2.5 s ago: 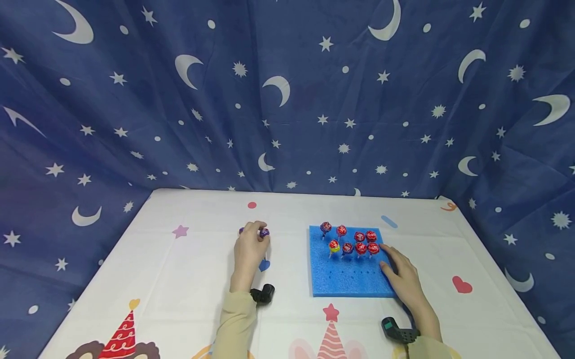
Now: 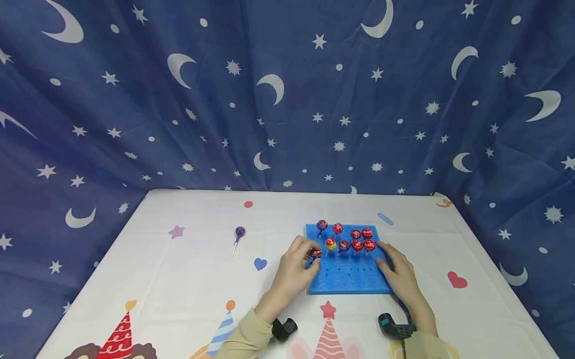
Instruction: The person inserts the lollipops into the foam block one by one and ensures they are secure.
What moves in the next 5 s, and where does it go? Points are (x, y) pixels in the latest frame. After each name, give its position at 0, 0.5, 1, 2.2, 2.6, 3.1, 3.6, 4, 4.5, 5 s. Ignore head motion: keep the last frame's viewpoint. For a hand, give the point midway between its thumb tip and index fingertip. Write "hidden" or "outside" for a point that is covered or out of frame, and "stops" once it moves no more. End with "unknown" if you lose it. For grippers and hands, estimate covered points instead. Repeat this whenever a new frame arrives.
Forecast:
purple-wrapped lollipop: (316, 255) (329, 252) (340, 254) (343, 259) stops
left hand: (319, 255) (332, 252) (342, 253) (345, 258) (345, 260) (344, 261) (342, 260) (336, 257) (319, 243) (297, 233)

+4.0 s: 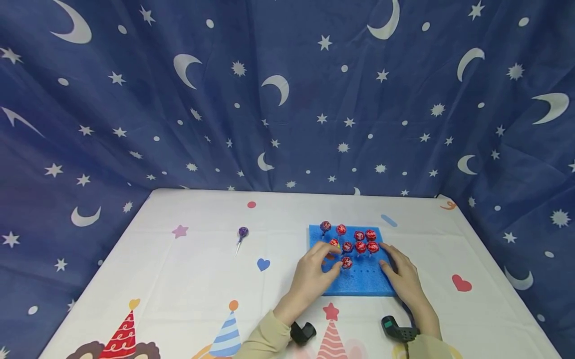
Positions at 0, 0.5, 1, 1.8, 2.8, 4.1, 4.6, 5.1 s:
purple-wrapped lollipop: (243, 234) (243, 234) (243, 234) hidden hidden (243, 231) (247, 234) (257, 237)
left hand: (340, 258) (322, 244) (301, 233) (261, 222) (243, 224) (246, 229) (250, 231) (259, 235)

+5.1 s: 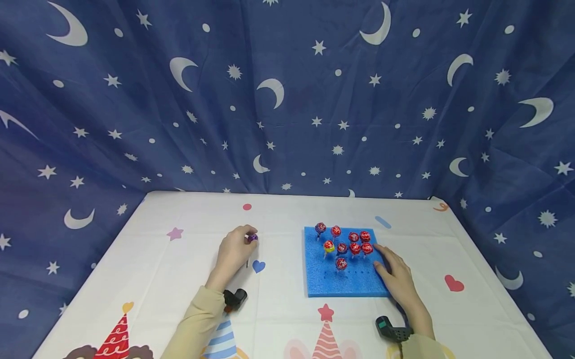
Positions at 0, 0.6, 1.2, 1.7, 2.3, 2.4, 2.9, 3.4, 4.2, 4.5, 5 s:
purple-wrapped lollipop: (252, 238) (264, 243) (275, 246) (286, 248) (301, 250) (303, 250) (314, 250) (324, 253) (327, 255) (328, 257) (328, 260)
left hand: (255, 237) (268, 242) (280, 245) (290, 248) (304, 248) (306, 248) (318, 249) (327, 251) (332, 254) (332, 256) (332, 260)

